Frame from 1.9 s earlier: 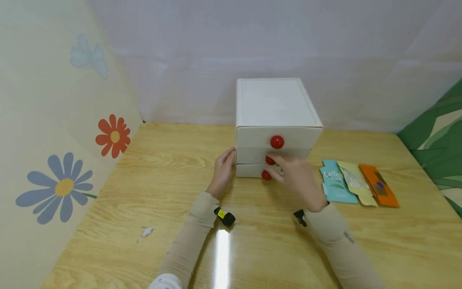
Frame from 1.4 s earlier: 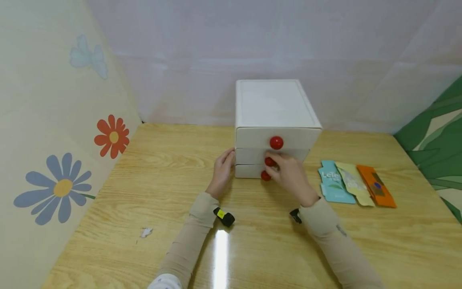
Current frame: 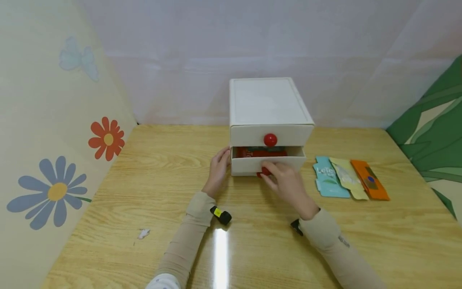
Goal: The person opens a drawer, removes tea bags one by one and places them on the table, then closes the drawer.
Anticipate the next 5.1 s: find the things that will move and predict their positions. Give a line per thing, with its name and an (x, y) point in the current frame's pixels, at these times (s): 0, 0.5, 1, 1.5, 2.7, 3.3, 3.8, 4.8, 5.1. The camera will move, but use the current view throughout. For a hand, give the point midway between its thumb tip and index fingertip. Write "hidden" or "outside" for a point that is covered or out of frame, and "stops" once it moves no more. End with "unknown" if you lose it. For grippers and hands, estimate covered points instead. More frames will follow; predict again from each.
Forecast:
white drawer with red knob: (266, 165) (267, 168) (267, 171) (268, 176) (270, 185) (271, 191) (271, 195) (273, 206) (273, 209)
right hand: (272, 170) (273, 175) (272, 180) (275, 185) (276, 194) (277, 201) (276, 204) (276, 217) (276, 222)

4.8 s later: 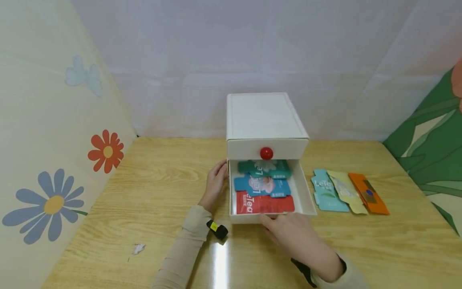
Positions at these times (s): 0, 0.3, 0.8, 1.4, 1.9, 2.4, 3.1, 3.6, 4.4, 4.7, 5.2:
dark teal tea bag: (264, 168) (264, 168) (264, 168) (264, 168) (264, 168) (262, 170) (262, 172) (261, 177) (259, 189) (260, 187) (264, 184)
right hand: (273, 230) (273, 235) (273, 239) (288, 197) (282, 188) (283, 183) (283, 184) (283, 185) (282, 187) (282, 187) (288, 186)

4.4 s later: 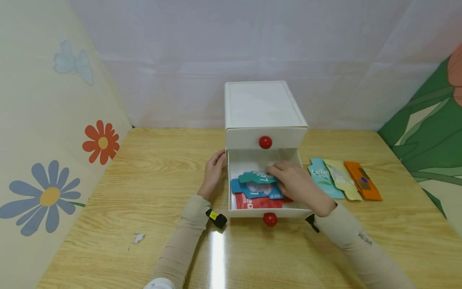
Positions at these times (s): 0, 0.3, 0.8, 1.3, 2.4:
dark teal tea bag: (261, 177) (262, 175) (267, 172) (281, 168) (342, 156)
right hand: (280, 177) (280, 176) (286, 176) (298, 172) (359, 162)

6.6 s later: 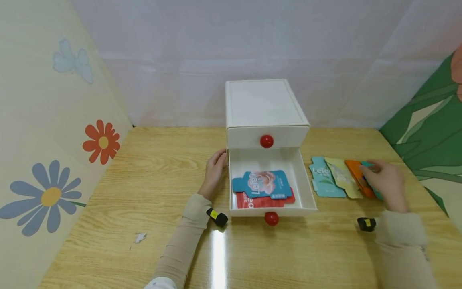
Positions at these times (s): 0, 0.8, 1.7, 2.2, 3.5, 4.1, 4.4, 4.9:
right hand: (374, 165) (340, 159) (320, 168) (292, 183) (280, 190) (279, 192) (279, 194) (280, 187)

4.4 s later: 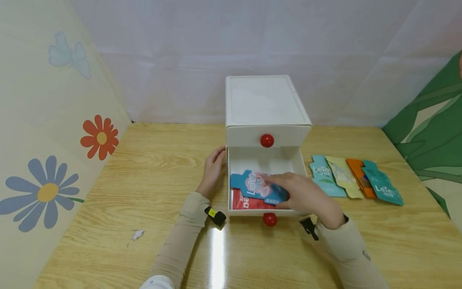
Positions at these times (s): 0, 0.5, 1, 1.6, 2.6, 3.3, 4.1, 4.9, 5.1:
blue tea bag with pink flower: (260, 186) (260, 180) (259, 175) (262, 172) (268, 171) (292, 160) (325, 159) (330, 194) (330, 196)
right hand: (278, 193) (279, 186) (282, 179) (286, 177) (286, 178) (312, 170) (347, 172) (351, 192) (349, 194)

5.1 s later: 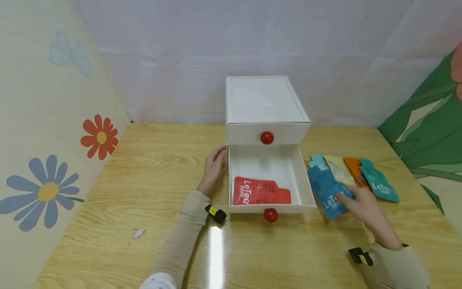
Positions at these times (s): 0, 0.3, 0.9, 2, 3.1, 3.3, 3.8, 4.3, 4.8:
right hand: (347, 191) (346, 188) (342, 199) (340, 186) (289, 175) (282, 179) (273, 182) (273, 193) (274, 195)

